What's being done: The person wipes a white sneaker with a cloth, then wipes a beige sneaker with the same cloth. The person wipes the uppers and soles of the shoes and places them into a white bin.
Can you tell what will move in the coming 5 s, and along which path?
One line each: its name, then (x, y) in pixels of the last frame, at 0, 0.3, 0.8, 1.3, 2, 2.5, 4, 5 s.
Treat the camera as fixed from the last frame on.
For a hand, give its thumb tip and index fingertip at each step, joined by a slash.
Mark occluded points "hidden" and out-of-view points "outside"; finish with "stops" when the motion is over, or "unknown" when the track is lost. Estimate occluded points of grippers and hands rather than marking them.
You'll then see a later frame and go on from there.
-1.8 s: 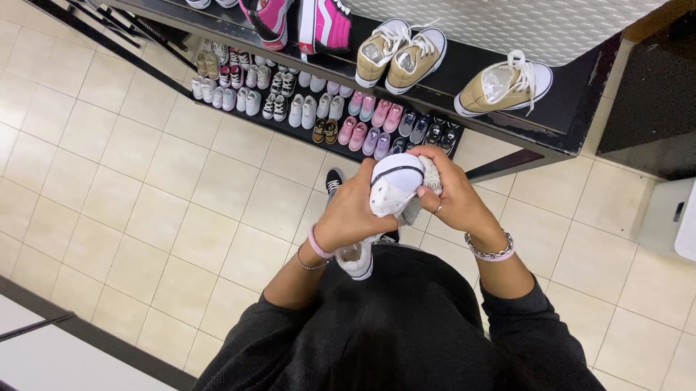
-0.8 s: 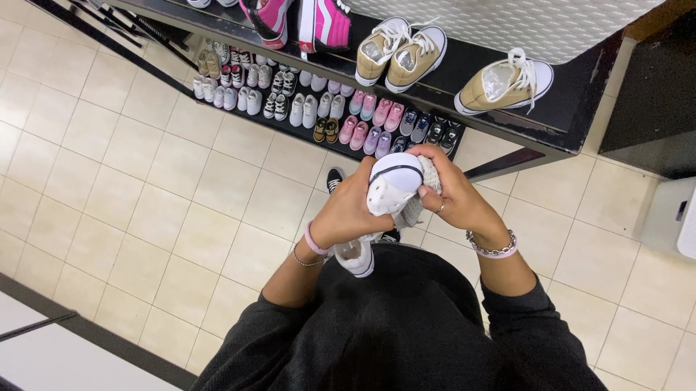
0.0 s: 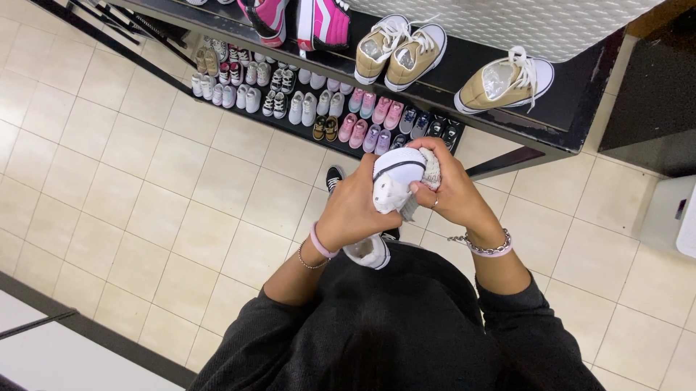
white sneaker: (368, 251) (375, 252) (372, 253) (374, 249) (368, 249) (356, 251) (367, 251) (356, 259)
left hand: (402, 215)/(386, 164) (405, 212)/(386, 163) (404, 213)/(388, 163) (404, 213)/(388, 163) (401, 211)/(385, 161) (400, 208)/(384, 159) (402, 212)/(383, 162) (389, 209)/(379, 164)
right hand: (412, 189)/(412, 149) (404, 178)/(415, 145) (407, 180)/(417, 146) (412, 184)/(417, 147) (410, 179)/(411, 147) (410, 174)/(410, 145) (406, 175)/(408, 146) (415, 178)/(406, 156)

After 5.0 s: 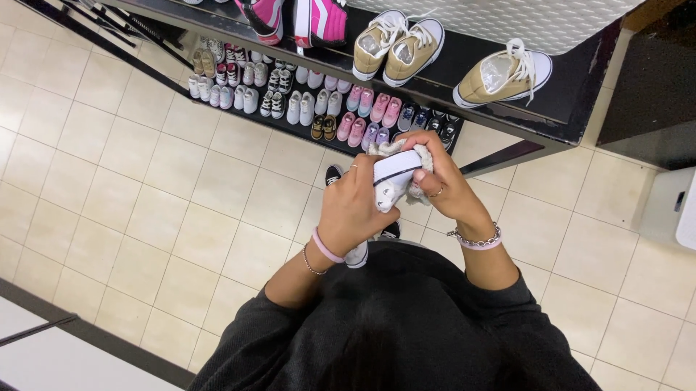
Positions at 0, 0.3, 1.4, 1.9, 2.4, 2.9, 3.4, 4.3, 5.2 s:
white sneaker: (357, 255) (368, 249) (359, 250) (356, 253) (390, 230) (398, 217) (394, 220) (376, 240) (393, 226)
right hand: (414, 172)/(405, 150) (412, 176)/(405, 149) (403, 177)/(409, 149) (399, 182)/(405, 149) (410, 174)/(407, 149) (402, 178)/(408, 149) (402, 179)/(408, 149) (416, 170)/(406, 146) (407, 166)/(399, 144)

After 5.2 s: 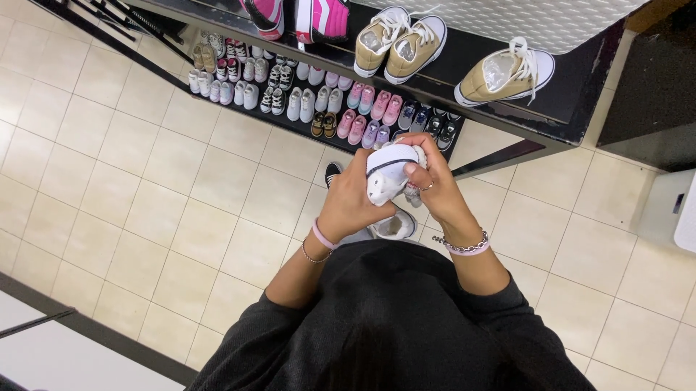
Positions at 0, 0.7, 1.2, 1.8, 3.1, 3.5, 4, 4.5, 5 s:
white sneaker: (387, 175) (386, 175) (386, 175) (386, 177) (361, 162) stops
white sneaker: (393, 225) (384, 233) (364, 234) (367, 234) (356, 218) (353, 223) stops
white cloth with red stripe: (416, 174) (420, 175) (421, 179) (418, 180) (414, 190) (416, 189) (407, 198) stops
left hand: (390, 205)/(378, 157) (387, 203)/(383, 159) (382, 207)/(384, 164) (383, 210)/(382, 164) (363, 192)/(354, 146) stops
right hand: (408, 165)/(400, 143) (409, 176)/(404, 146) (412, 183)/(405, 148) (410, 182)/(404, 149) (429, 166)/(423, 173) (437, 175)/(439, 171) (423, 182)/(426, 182) (419, 179)/(420, 181) (422, 165)/(426, 175)

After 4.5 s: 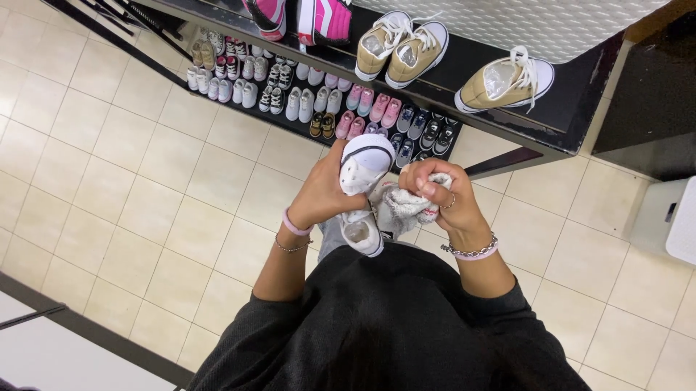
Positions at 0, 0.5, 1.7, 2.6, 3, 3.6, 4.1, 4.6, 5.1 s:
white sneaker: (364, 166) (362, 166) (373, 173) (385, 178) (375, 170) (387, 165) (388, 164) (387, 168) (381, 168)
white sneaker: (361, 231) (356, 230) (375, 222) (366, 235) (358, 236) (384, 228) (399, 222) (389, 237) (370, 233)
white cloth with red stripe: (405, 205) (408, 203) (404, 170) (413, 185) (442, 177) (421, 165) (420, 167) (425, 170) (425, 178)
left hand: (368, 199)/(360, 151) (368, 197)/(357, 148) (383, 202)/(372, 154) (396, 209)/(380, 164) (380, 202)/(368, 152) (391, 194)/(371, 149) (393, 190)/(372, 147) (392, 198)/(372, 147) (385, 197)/(372, 147)
right hand: (420, 186)/(420, 187) (423, 171)/(427, 181) (416, 201)/(394, 183) (412, 178)/(390, 178) (444, 156)/(434, 147) (389, 163)/(393, 129) (390, 164)/(392, 127) (398, 163)/(403, 132) (408, 163)/(401, 133)

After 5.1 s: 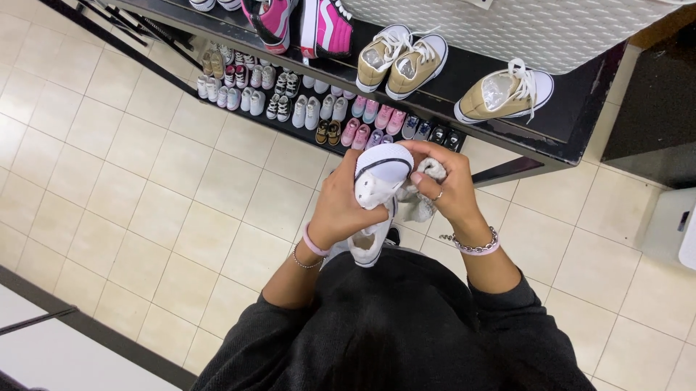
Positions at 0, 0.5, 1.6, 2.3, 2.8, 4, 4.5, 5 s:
white sneaker: (380, 177) (378, 177) (372, 179) (373, 191) (372, 191) (385, 190) (380, 190) (383, 183)
white sneaker: (369, 241) (366, 237) (372, 239) (393, 231) (398, 201) (391, 244) (376, 242) (403, 234)
white cloth with red stripe: (422, 187) (416, 193) (436, 191) (407, 184) (411, 158) (425, 154) (425, 160) (446, 156)
left hand: (383, 206)/(371, 156) (383, 205)/(370, 156) (383, 193)/(370, 143) (356, 155)/(380, 147) (349, 162)/(378, 143) (358, 165)/(390, 144) (355, 163)/(384, 145) (362, 160)/(386, 141)
right hand: (405, 173)/(399, 142) (402, 171)/(400, 143) (453, 171)/(437, 149) (395, 173)/(395, 165) (399, 154)/(400, 162) (418, 147)/(416, 150) (406, 183)/(395, 185) (401, 180)/(391, 177)

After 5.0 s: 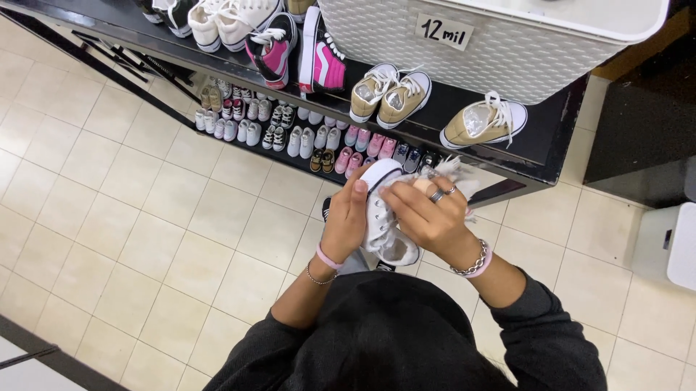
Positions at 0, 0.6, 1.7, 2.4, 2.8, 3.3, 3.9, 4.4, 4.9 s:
white sneaker: (377, 203) (373, 202) (372, 204) (365, 202) (336, 216) (321, 227) (373, 268) (385, 266) (383, 251)
white sneaker: (398, 251) (372, 254) (394, 255) (396, 255) (405, 201) (397, 210) (391, 202) (383, 198) (375, 194)
white cloth with red stripe: (434, 175) (428, 171) (429, 167) (452, 242) (407, 260) (423, 240) (428, 229) (411, 177) (416, 156)
left hand: (358, 181)/(379, 164) (353, 173)/(380, 164) (352, 163)/(393, 174) (325, 165)/(387, 170) (288, 232)/(321, 184) (268, 184)/(325, 201) (378, 217)/(393, 171) (357, 172)/(389, 159) (361, 173)/(376, 154)
right hand: (394, 198)/(385, 195) (398, 195)/(385, 192) (400, 185)/(395, 189) (447, 201)/(443, 190) (411, 210)/(390, 187) (404, 231)/(385, 194) (408, 212)/(387, 200) (400, 174)/(415, 169) (378, 181)/(369, 180)

